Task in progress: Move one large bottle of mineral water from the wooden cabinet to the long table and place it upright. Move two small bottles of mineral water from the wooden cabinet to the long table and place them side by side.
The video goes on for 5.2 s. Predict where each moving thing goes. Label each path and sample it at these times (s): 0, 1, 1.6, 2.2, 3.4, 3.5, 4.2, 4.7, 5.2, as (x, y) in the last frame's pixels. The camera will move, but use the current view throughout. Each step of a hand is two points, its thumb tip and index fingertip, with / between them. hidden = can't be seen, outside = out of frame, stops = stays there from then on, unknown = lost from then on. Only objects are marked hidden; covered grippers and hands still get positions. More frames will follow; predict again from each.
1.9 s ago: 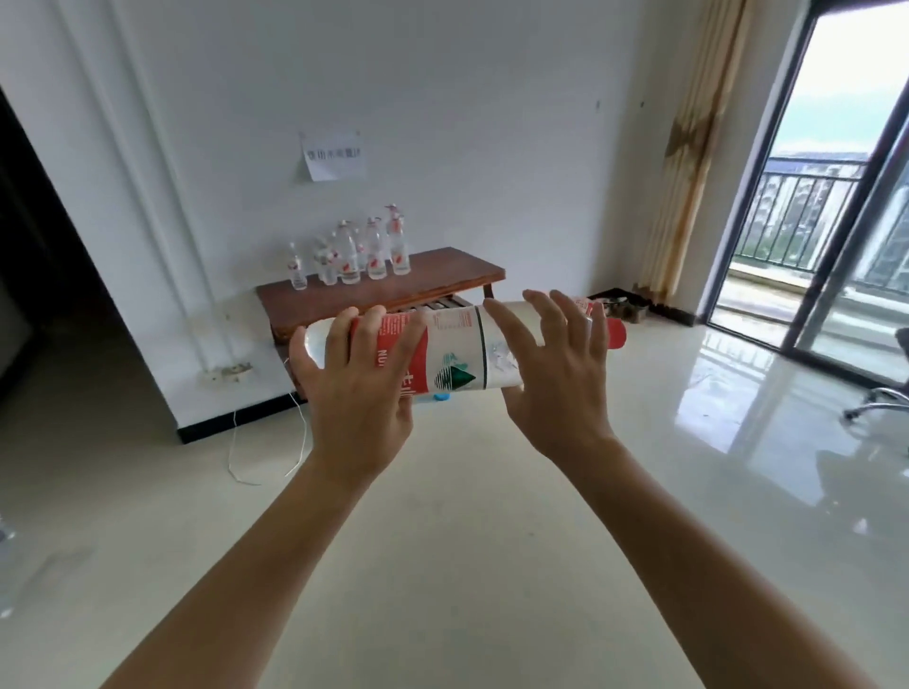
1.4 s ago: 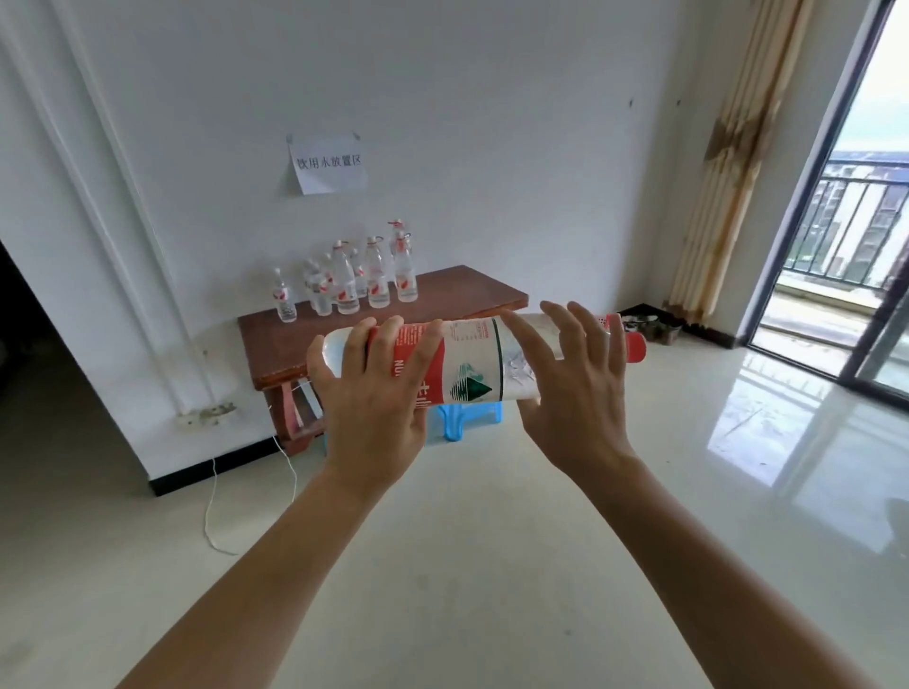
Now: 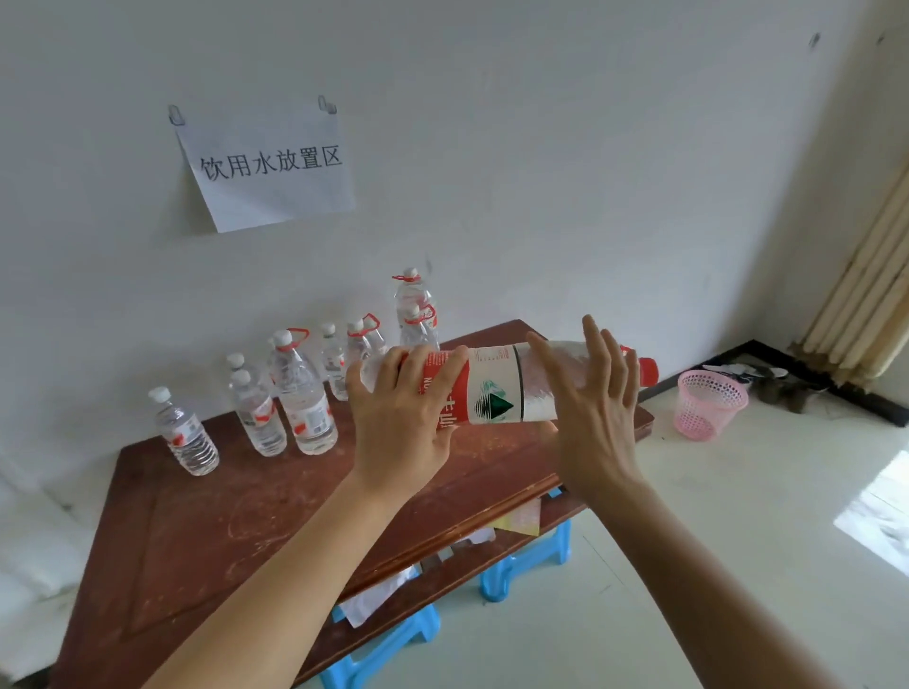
large water bottle with red cap: (500, 384) (526, 336) (487, 338) (496, 325) hidden hidden hidden hidden hidden
left hand: (450, 422)/(451, 348) (504, 374)/(500, 347) (473, 358)/(475, 352) (469, 357)/(456, 356) unknown
right hand: (566, 419)/(542, 327) (522, 315)/(535, 310) (476, 327)/(484, 310) (497, 328)/(501, 307) unknown

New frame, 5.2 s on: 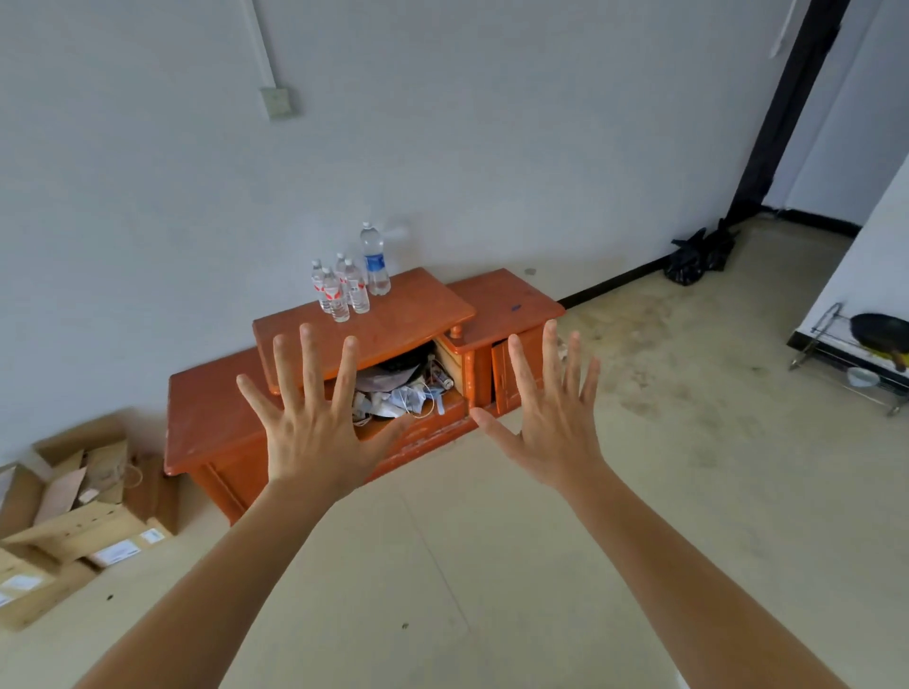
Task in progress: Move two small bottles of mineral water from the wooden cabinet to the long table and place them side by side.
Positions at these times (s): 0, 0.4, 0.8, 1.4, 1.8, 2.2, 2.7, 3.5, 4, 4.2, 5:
small water bottle with white cap: (337, 297) (337, 297) (337, 297) (337, 297) (337, 297) (333, 295) (320, 306) (382, 234) (527, 268) (627, 326) hidden
small water bottle with white cap: (357, 288) (357, 288) (357, 288) (357, 288) (357, 288) (359, 284) (363, 287) (428, 236) (587, 325) (697, 455) hidden
left hand: (406, 415)/(343, 338) (369, 319)/(320, 272) (337, 256)/(302, 228) (335, 266)/(314, 254) (346, 286)/(318, 279) (344, 300)/(319, 295) (331, 309)/(308, 299) (374, 249)/(377, 223) (517, 283)/(535, 254) (605, 340)/(640, 317) unknown
right hand: (480, 411)/(520, 339) (418, 309)/(439, 261) (369, 249)/(381, 214) (362, 258)/(371, 238) (359, 286)/(371, 267) (351, 297)/(369, 282) (357, 298)/(369, 282) (432, 256)/(437, 224) (591, 359)/(601, 306) (689, 507)/(723, 439) unknown

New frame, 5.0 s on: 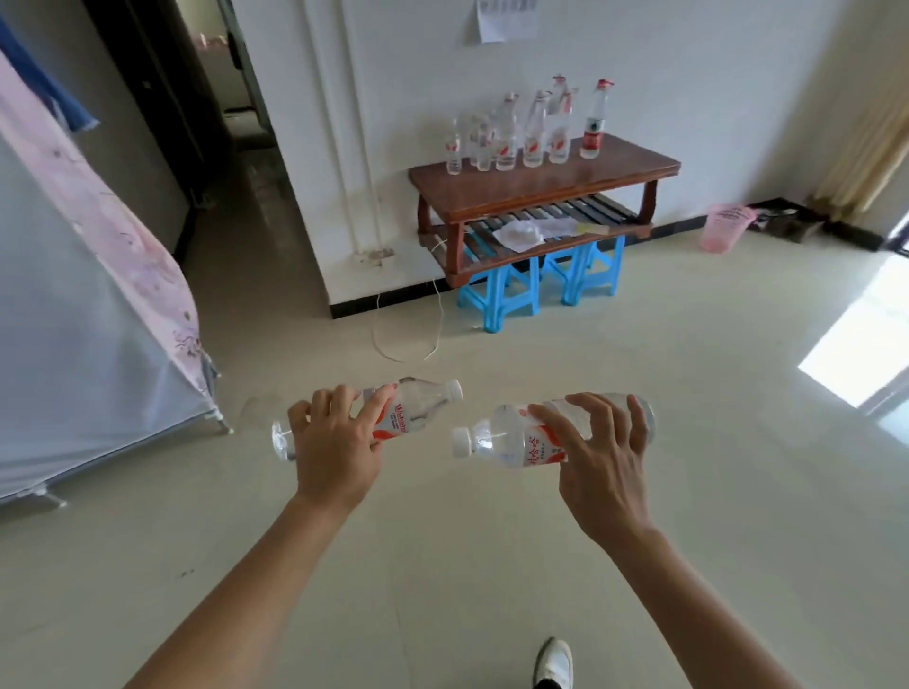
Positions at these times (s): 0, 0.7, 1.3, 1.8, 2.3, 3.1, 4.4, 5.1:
small water bottle with white cap: (366, 418) (486, 243) (505, 173) (493, 139) (465, 150) (460, 163) hidden hidden
small water bottle with white cap: (557, 433) (607, 240) (587, 175) (562, 126) (509, 138) (493, 152) hidden hidden
left hand: (370, 445)/(378, 392) (489, 253)/(499, 221) (505, 181)/(515, 158) (496, 146)/(498, 125) (472, 151)/(461, 141) (466, 170)/(454, 173) (745, 123)/(781, 109) outside
right hand: (575, 452)/(544, 402) (617, 256)/(604, 217) (595, 185)/(586, 157) (569, 138)/(561, 111) (505, 145)/(515, 132) (488, 158)/(504, 152) (748, 144)/(798, 139) (849, 364)/(879, 376)

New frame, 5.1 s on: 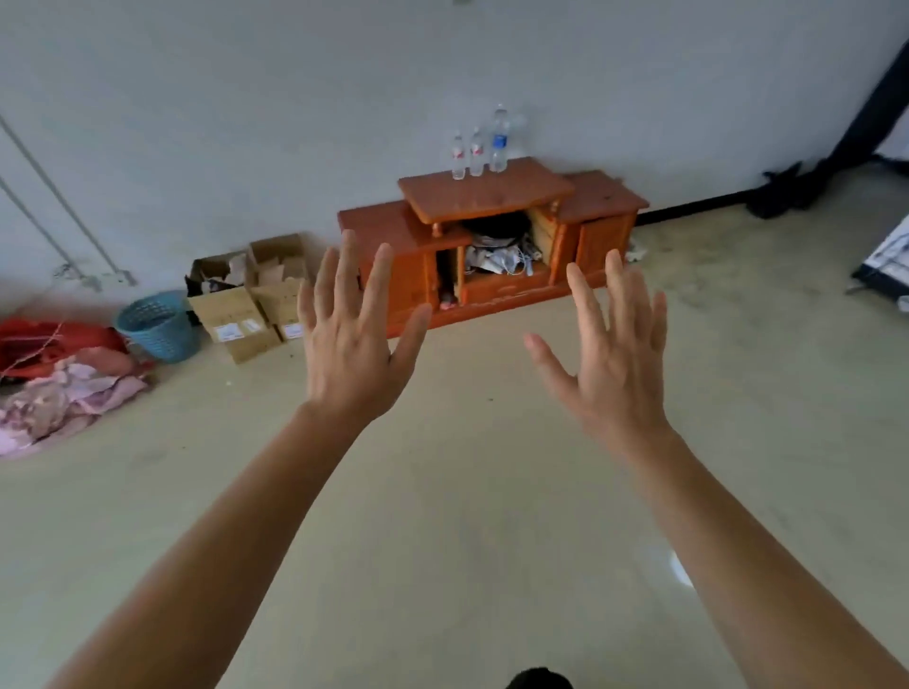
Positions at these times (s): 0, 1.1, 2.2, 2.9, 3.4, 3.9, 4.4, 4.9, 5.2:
small water bottle with white cap: (459, 156) (459, 156) (459, 156) (459, 156) (462, 157) (463, 166) (467, 107) (549, 46) (639, 64)
small water bottle with white cap: (477, 153) (477, 153) (477, 153) (477, 153) (483, 152) (485, 158) (509, 106) (601, 54) (698, 84)
left hand: (421, 305)/(381, 250) (470, 85)/(457, 66) (471, 91)/(459, 73) (475, 144)/(457, 131) (470, 159)/(457, 144) (469, 169)/(458, 151) (470, 112)/(465, 95) (550, 56)/(561, 31) (640, 77)/(658, 48)
right hand: (536, 329)/(580, 263) (507, 96)/(527, 70) (488, 84)/(501, 74) (479, 148)/(494, 132) (478, 160)/(489, 139) (479, 163)/(492, 147) (505, 113)/(519, 96) (607, 69)/(607, 40) (699, 109)/(709, 64)

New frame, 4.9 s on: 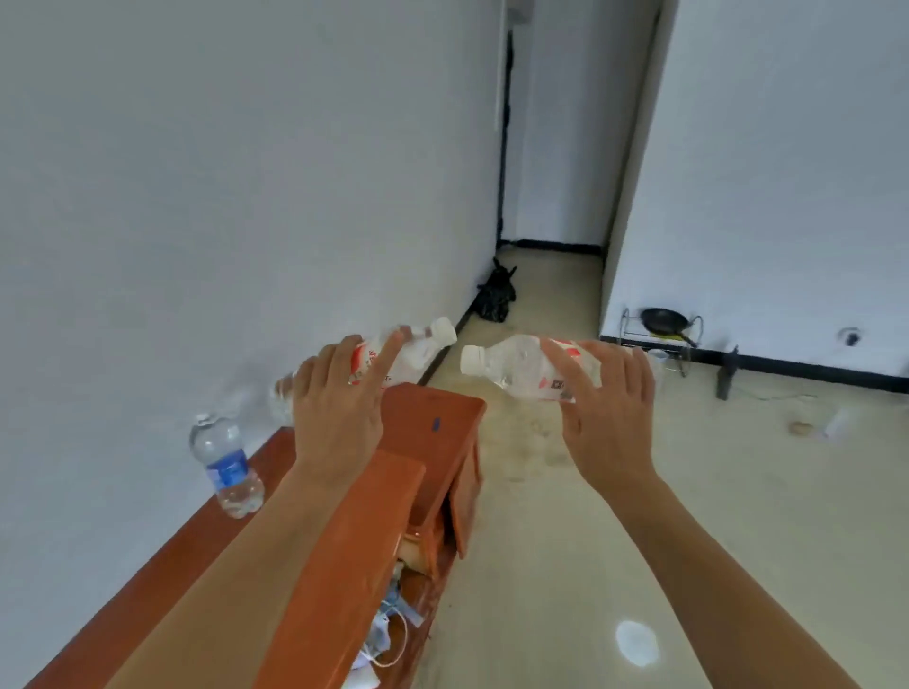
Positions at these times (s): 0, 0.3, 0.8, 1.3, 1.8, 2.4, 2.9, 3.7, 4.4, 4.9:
small water bottle with white cap: (362, 369) (735, 402) outside hidden hidden hidden hidden hidden hidden hidden
small water bottle with white cap: (561, 369) outside hidden hidden hidden hidden hidden hidden hidden hidden
left hand: (370, 383)/(390, 330) (744, 420)/(819, 372) outside unknown
right hand: (577, 389)/(559, 337) outside unknown

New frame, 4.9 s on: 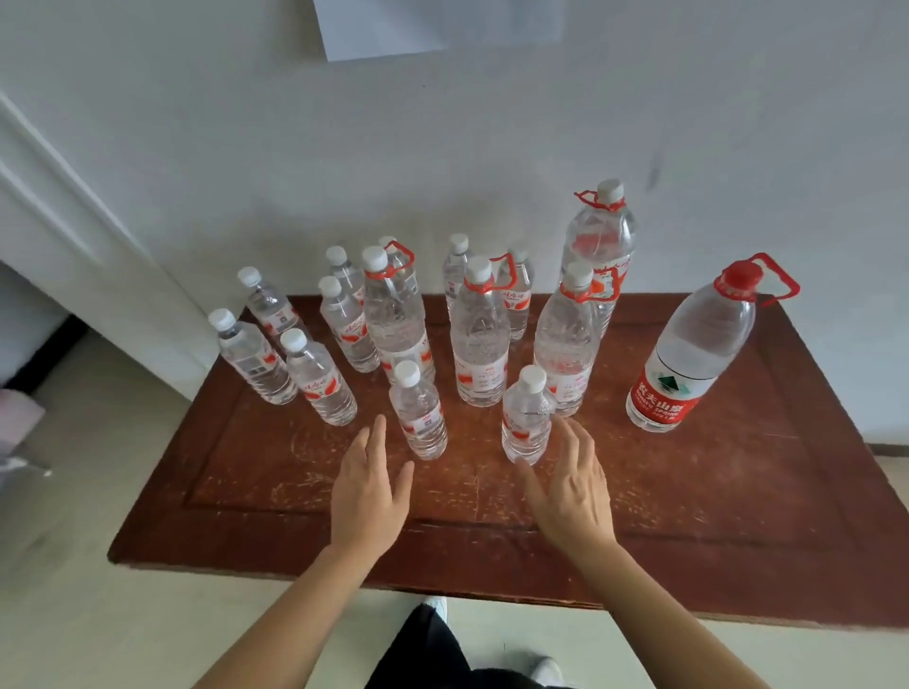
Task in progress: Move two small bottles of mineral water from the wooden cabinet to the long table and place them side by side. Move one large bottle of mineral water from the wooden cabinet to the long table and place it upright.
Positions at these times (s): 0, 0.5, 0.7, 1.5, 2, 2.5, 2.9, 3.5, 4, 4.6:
left hand: (411, 465)/(379, 420) outside/(34, 673) outside unknown
right hand: (516, 463)/(554, 417) (244, 617)/(234, 565) outside unknown

